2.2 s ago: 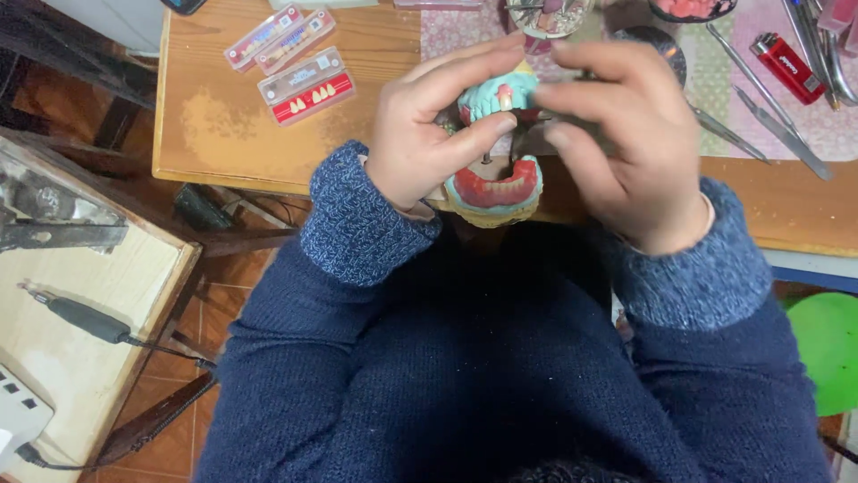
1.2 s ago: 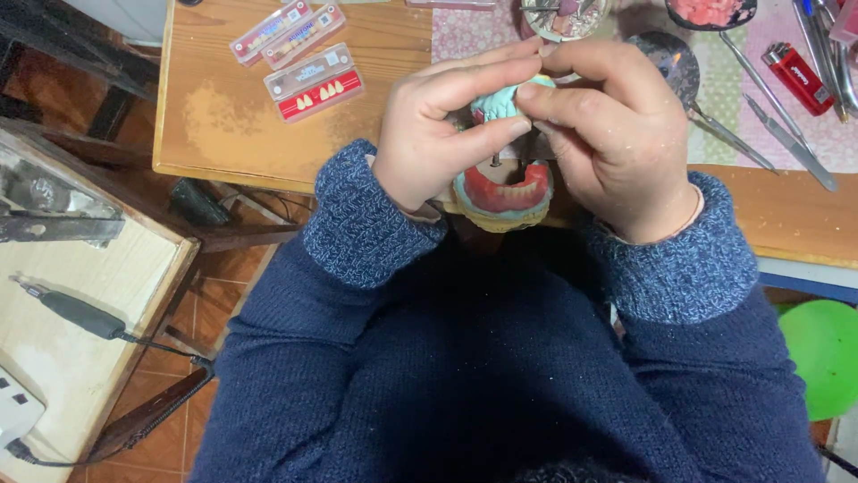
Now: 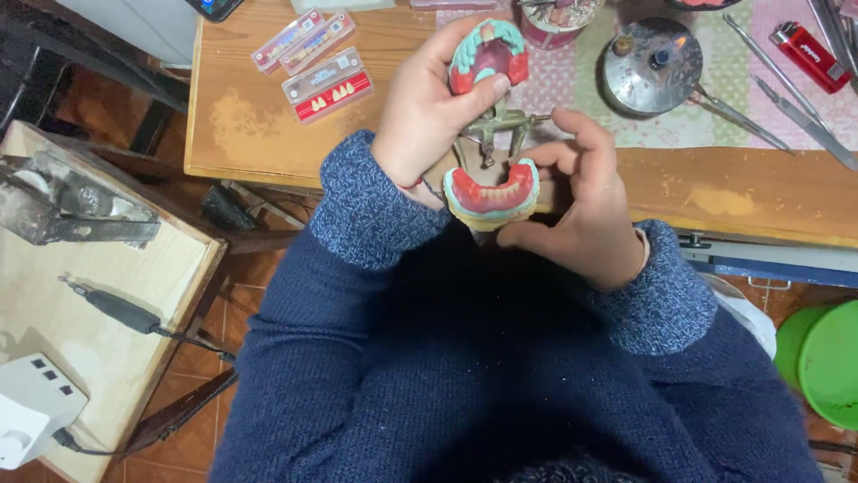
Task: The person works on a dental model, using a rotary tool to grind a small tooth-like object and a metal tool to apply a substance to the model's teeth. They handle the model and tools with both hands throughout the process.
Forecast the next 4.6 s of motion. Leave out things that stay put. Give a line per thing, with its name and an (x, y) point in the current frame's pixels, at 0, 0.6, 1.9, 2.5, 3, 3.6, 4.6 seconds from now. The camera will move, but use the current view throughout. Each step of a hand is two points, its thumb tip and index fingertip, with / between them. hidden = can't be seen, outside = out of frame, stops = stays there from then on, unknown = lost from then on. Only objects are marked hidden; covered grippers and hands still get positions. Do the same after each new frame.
dental models on brass articulator: (492, 130) (503, 124) (522, 157) (517, 153) (504, 157) (494, 165) (492, 165)
left hand: (505, 84)/(503, 23) (475, 67)/(489, 12) (531, 206)/(539, 98) (506, 172)/(537, 85) (479, 126)/(526, 83) (491, 119)/(523, 78) (488, 125)/(521, 82)
right hand: (499, 231)/(558, 115) (518, 218)/(583, 91) (530, 212)/(570, 111) (523, 210)/(560, 112) (516, 235)/(555, 98) (515, 149)/(523, 131) (515, 140)/(518, 132)

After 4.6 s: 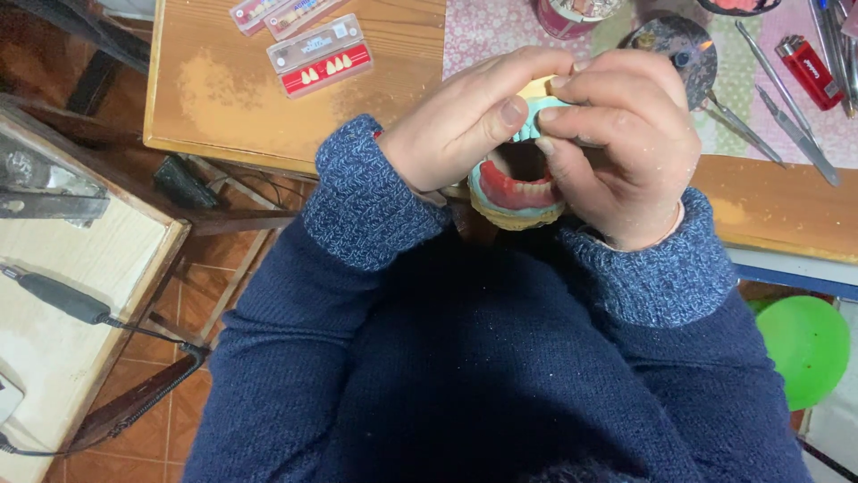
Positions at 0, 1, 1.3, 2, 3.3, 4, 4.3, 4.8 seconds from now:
dental models on brass articulator: (520, 154) (523, 153) (522, 154) (522, 153) (524, 153) (532, 120) (534, 108) (523, 228)
left hand: (525, 110)/(555, 66) (523, 112)/(554, 65) (522, 116)/(553, 65) (525, 111)/(552, 63) (523, 112)/(548, 61) (490, 36)/(543, 21) (429, 8)/outside (462, 80)/(533, 159)
right hand: (548, 129)/(558, 121) (545, 125)/(558, 118) (544, 132)/(558, 123) (542, 135)/(551, 116) (536, 133)/(559, 102) (503, 230)/(607, 104) (534, 235)/(623, 107) (609, 312)/(635, 165)

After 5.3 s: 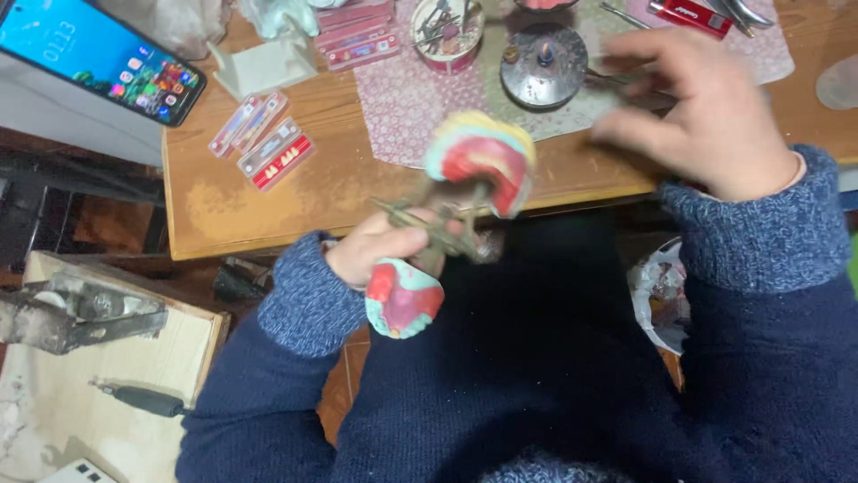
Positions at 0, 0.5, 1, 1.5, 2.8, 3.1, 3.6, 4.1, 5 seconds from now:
dental models on brass articulator: (440, 225) (351, 60) (394, 31) (415, 39) (429, 49) stops
metal wax spatula: (630, 89) (651, 106) (635, 95) (701, 78) (670, 58) (673, 61) stops
round metal alcohol burner: (543, 66) (543, 66) (558, 62) (563, 55) stops
left hand: (425, 248)/(461, 247) (377, 82)/(388, 34) (424, 20)/outside (443, 36)/(447, 7) (463, 47)/(465, 29) stops
right hand: (592, 155)/(598, 70) (651, 97)/(642, 80) (572, 107)/(642, 76) (662, 63)/(649, 48) (675, 45)/(654, 47) (677, 51)/(658, 48) stops

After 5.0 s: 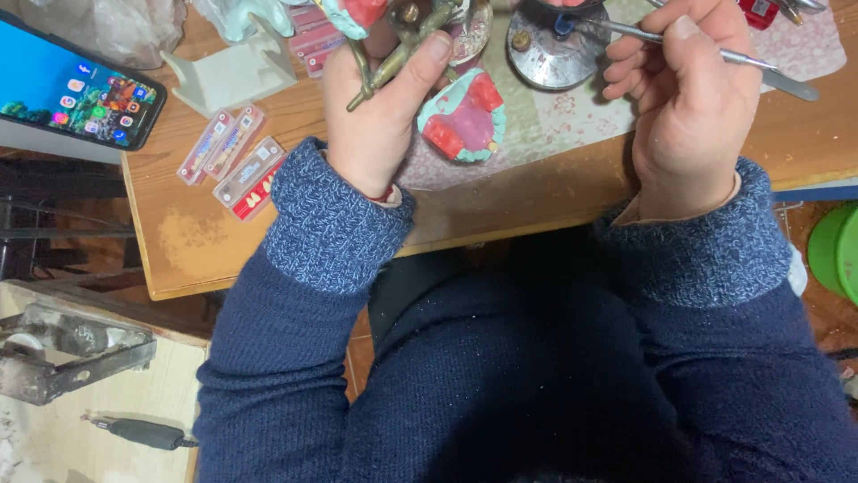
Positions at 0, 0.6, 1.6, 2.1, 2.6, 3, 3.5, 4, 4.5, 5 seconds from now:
dental models on brass articulator: (408, 50) (408, 50) (408, 49) (406, 50) (406, 50) (407, 50) (407, 51) (402, 60) (396, 66) (394, 67)
metal wax spatula: (680, 44) (681, 44) (681, 41) (679, 39) (680, 39) (679, 40) (679, 41) (671, 120) (604, 156) (596, 163)
left hand: (441, 48)/(441, 20) (439, 48)/(440, 17) (441, 46)/(440, 27) (441, 44)/(443, 17) (443, 44)/(445, 15) (444, 47)/(447, 20) (444, 48)/(448, 33) (445, 48)/(439, 40) (441, 51)/(430, 30) (437, 49)/(426, 32)
right hand: (685, 32)/(664, 34) (686, 30)/(664, 43) (687, 29)/(665, 37) (686, 27)/(664, 35) (691, 25)/(666, 38) (690, 27)/(666, 39) (691, 26)/(667, 40) (662, 115)/(641, 105) (612, 173)/(597, 145) (600, 185)/(591, 149)

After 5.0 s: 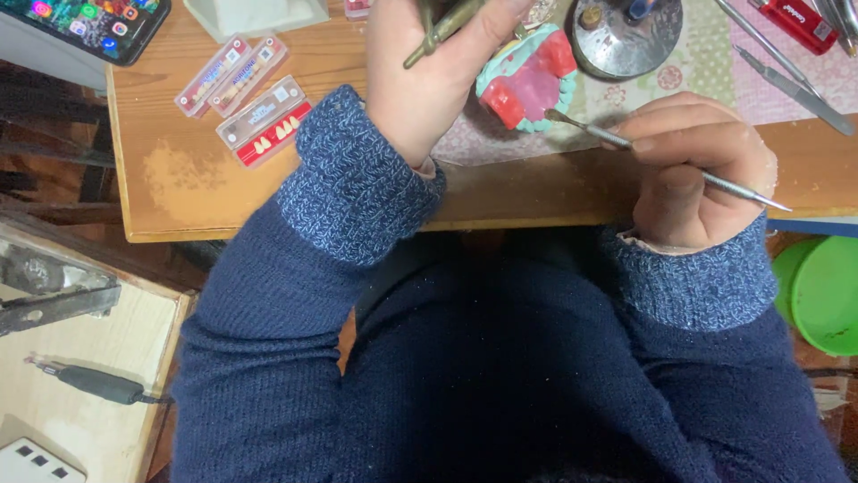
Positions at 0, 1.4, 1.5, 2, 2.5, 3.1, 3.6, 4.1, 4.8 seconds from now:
dental models on brass articulator: (461, 17) outside outside outside outside outside stops
metal wax spatula: (668, 161) (828, 11) (831, 13) (832, 16) (825, 10) (820, 19) (808, 17) stops
right hand: (678, 184)/(657, 146) outside/(810, 18) outside/(812, 18) (857, 24)/(806, 21) (857, 14)/(804, 14) (853, 27)/(807, 30) (847, 20)/(782, 30) (847, 19)/(785, 26) (846, 13)/(795, 13)

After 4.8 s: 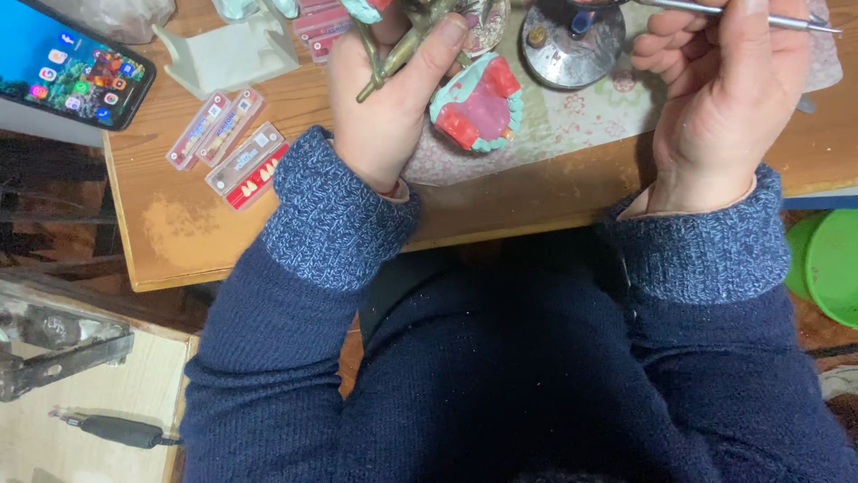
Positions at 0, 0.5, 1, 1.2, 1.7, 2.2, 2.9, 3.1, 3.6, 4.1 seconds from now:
metal wax spatula: (721, 12) (642, 122) (608, 150) (602, 156) (601, 164) (599, 167) (598, 170) (721, 72) (729, 11) (632, 135)
left hand: (455, 32)/(457, 34) (452, 36)/(447, 21) (446, 37)/(441, 28) (447, 35)/(441, 26) (447, 33)/(441, 23) (446, 31)/(441, 25) (448, 33)/(446, 34) (455, 29)/(457, 36) (446, 24)/(450, 8) (454, 39)/(454, 33)
right hand: (753, 10)/(711, 14) (676, 121)/(642, 114) (606, 150)/(597, 142) (599, 152)/(596, 144) (600, 164)/(598, 148) (597, 163)/(596, 150) (594, 159)/(595, 153) (723, 71)/(697, 71) (758, 12)/(706, 24) (661, 134)/(630, 125)

